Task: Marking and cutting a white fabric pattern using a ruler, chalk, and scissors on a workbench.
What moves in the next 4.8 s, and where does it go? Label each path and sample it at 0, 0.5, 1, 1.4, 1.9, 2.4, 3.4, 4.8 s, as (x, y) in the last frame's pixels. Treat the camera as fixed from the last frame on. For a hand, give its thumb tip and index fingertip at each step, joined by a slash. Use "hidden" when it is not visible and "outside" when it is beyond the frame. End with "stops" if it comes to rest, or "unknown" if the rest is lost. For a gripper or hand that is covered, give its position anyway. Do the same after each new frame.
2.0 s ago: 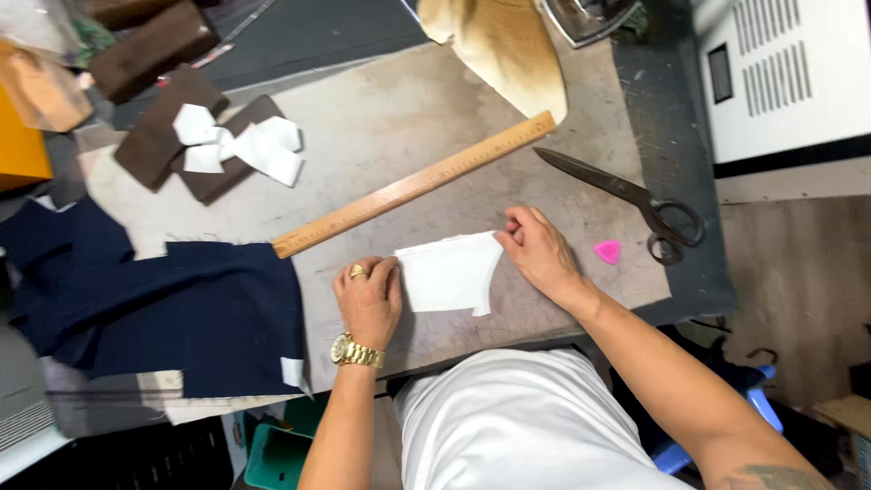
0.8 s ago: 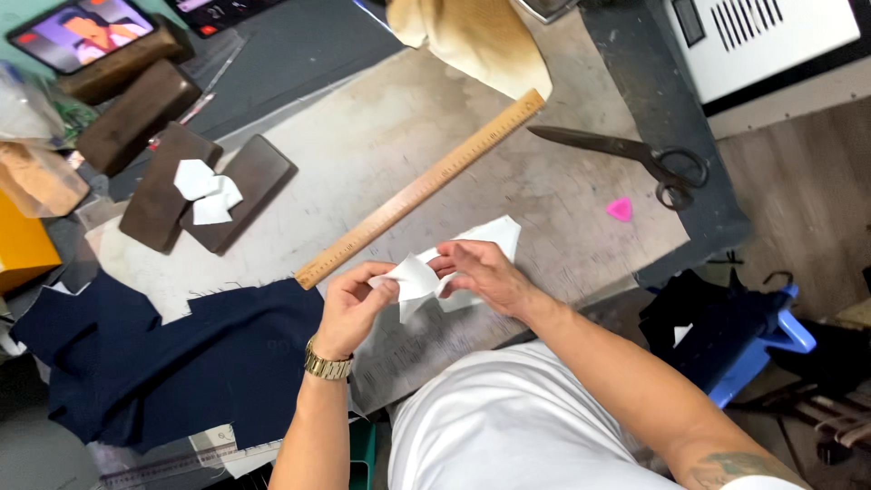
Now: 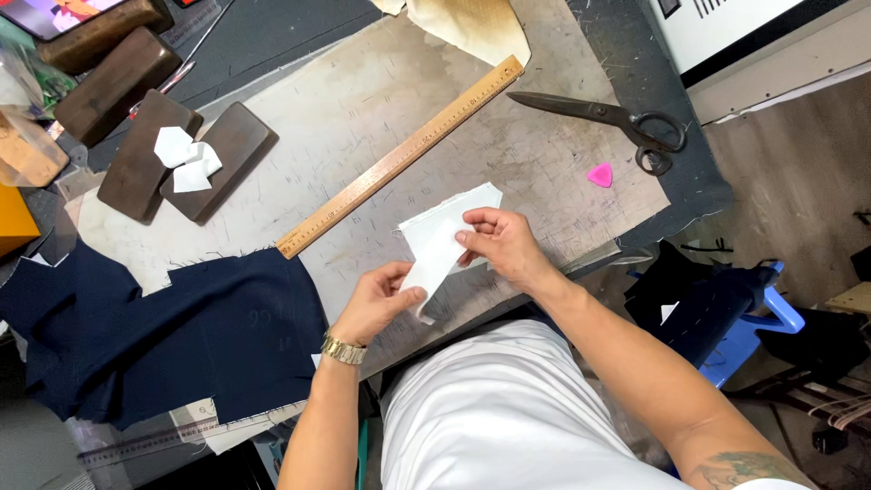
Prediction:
white fabric piece: (449, 218) (448, 242) (441, 214) (460, 264) (450, 250) (457, 247) (443, 245) (443, 245)
long white pattern template: (435, 259) (391, 193) (386, 199) (386, 199) (386, 199) (386, 199) (386, 199) (406, 216)
left hand: (430, 292)/(427, 271) (384, 222)/(386, 212) (403, 226)/(407, 222) (407, 262)/(409, 251) (405, 255)/(402, 248) (405, 243)/(405, 231) (441, 298)/(453, 270) (400, 224)/(399, 224)
right hand: (457, 237)/(462, 222) (458, 192)/(452, 169) (484, 191)/(466, 187) (493, 225)/(477, 204) (473, 220)/(471, 197) (465, 211)/(488, 200) (476, 202)/(474, 193) (428, 195)/(426, 168)

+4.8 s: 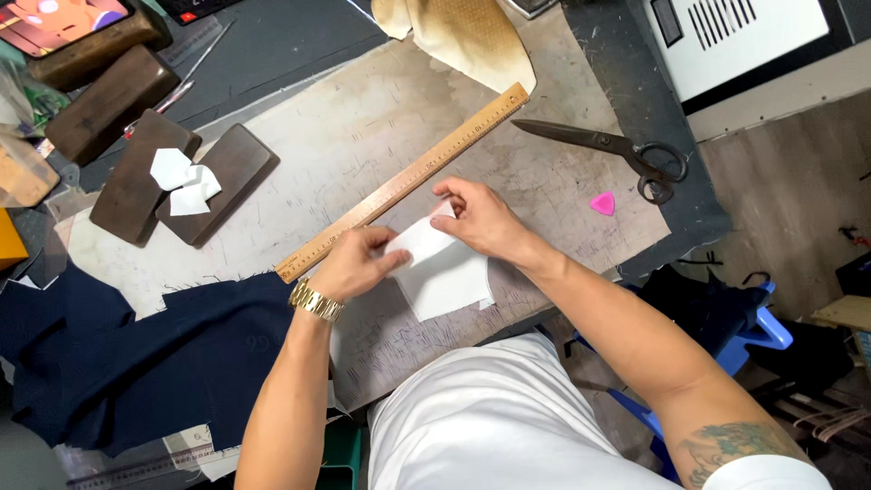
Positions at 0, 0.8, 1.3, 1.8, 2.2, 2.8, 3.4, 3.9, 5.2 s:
long white pattern template: (412, 244) (422, 277) (421, 278) (416, 279) (415, 281) (418, 281) (426, 273) (425, 270) (413, 277)
left hand: (406, 252)/(405, 251) (388, 306)/(385, 315) (380, 306)/(371, 321) (376, 304)/(364, 317) (375, 309)/(359, 312) (353, 303)/(354, 296) (412, 297)/(422, 287) (422, 298)/(432, 288) (400, 297)/(413, 285)
right hand: (435, 222)/(433, 194) (479, 251)/(481, 230) (476, 253)/(475, 232) (476, 257)/(476, 232) (476, 256)/(476, 231) (485, 242)/(489, 220) (479, 239)/(485, 224) (476, 242)/(494, 221) (534, 222)/(539, 209)

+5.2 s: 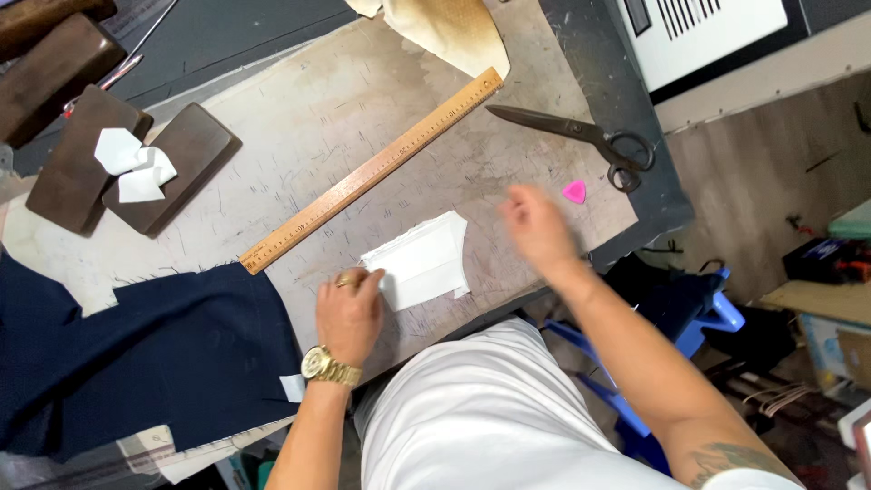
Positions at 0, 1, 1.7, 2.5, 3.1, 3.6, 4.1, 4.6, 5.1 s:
large black tailor's scissors: (588, 133) (579, 211) (520, 226) (510, 233) (493, 237) (471, 244) (457, 249) (489, 254) (488, 286)
wide white fabric offcut: hidden hidden hidden hidden hidden hidden (420, 284) (412, 305) hidden
left hand: (369, 288)/(382, 276) (442, 295)/(412, 302) (447, 282)/(411, 291) (447, 281)/(410, 292) (445, 278)/(409, 292) (445, 278)/(408, 292) (444, 277)/(408, 291) (419, 322)/(417, 323) outside
right hand: (503, 210)/(508, 197) (628, 221)/(645, 209) (577, 236)/(571, 224) (564, 238)/(568, 226) (549, 246)/(556, 229) (525, 254)/(530, 237) (511, 255)/(517, 238) (543, 261)/(551, 253) (522, 329)/(522, 327)

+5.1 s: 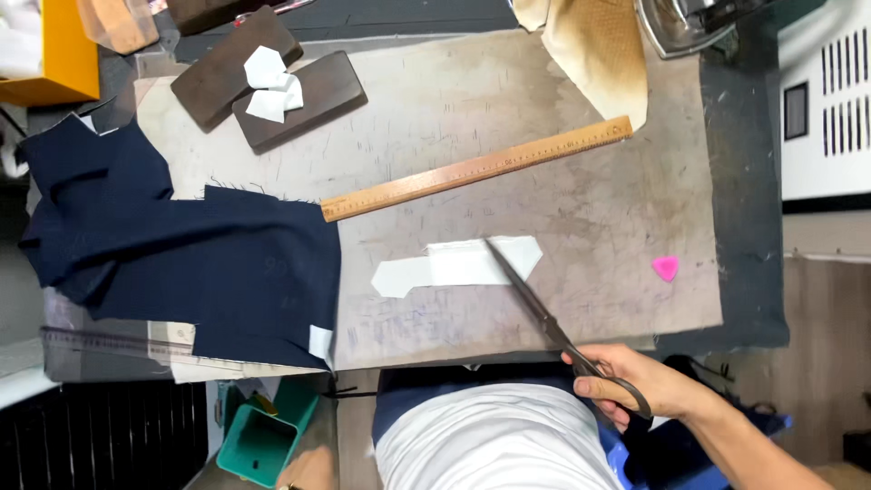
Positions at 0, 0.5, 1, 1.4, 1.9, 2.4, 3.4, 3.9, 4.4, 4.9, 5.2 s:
large black tailor's scissors: (553, 328) (539, 387) (527, 375) (536, 383) (541, 359) (547, 367) (522, 368) (517, 358) (517, 351) (513, 336) (549, 364)
left hand: (322, 467)/(324, 474) (459, 308)/(469, 275) (464, 307)/(473, 274) (450, 301)/(461, 286) (466, 280)/(478, 278) (466, 283)/(487, 275) (472, 285)/(490, 276) (474, 287)/(492, 274) (475, 278)/(492, 274) (475, 278)/(492, 273) (474, 286)/(493, 274)
right hand: (568, 386)/(567, 384) (525, 441)/(519, 441) (518, 422)/(501, 420) (526, 433)/(511, 432) (534, 412)/(527, 432) (539, 421)/(527, 422) (503, 419)/(502, 415) (494, 407)/(495, 406) (493, 398)/(494, 393) (484, 372)/(491, 375) (537, 393)/(496, 406)

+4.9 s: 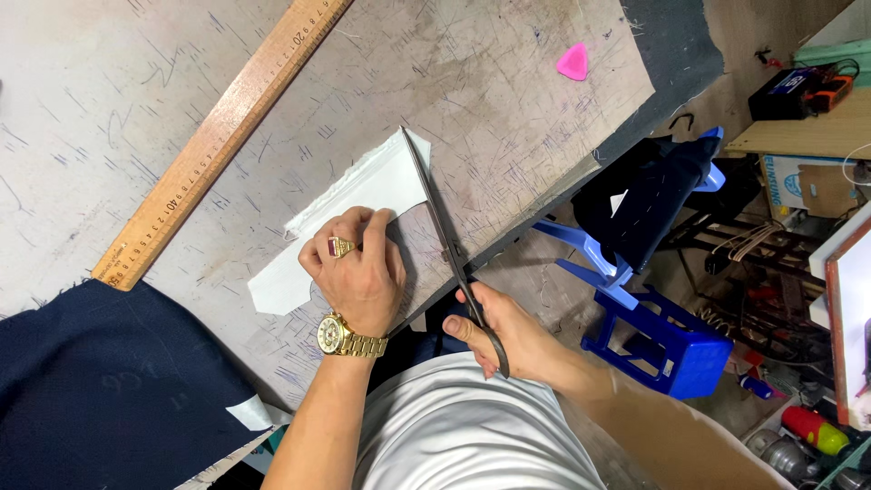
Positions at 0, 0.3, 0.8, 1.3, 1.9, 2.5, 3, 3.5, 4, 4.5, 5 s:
large black tailor's scissors: (453, 256) (506, 265) (607, 146) (556, 77) (480, 74) (484, 78) (457, 98) (447, 104) (421, 128) (398, 144) (392, 121)
narrow frayed white fabric strip: hidden hidden hidden hidden hidden hidden hidden hidden hidden (325, 186) (285, 162)
left hand: (372, 232)/(386, 215) (376, 240)/(387, 214) (359, 266)/(379, 249) (409, 212)/(349, 260) (410, 192)/(340, 244) (407, 192)/(340, 246) stops
right hand: (448, 320)/(456, 307) (511, 306)/(479, 339) (596, 215)/(591, 194) (652, 81)/(590, 81) (574, 76)/(544, 53) (572, 79)/(568, 48) (554, 107)/(527, 74) (544, 110)/(519, 76) (510, 133)/(504, 92) (488, 158)/(462, 115) (475, 136)/(482, 99)

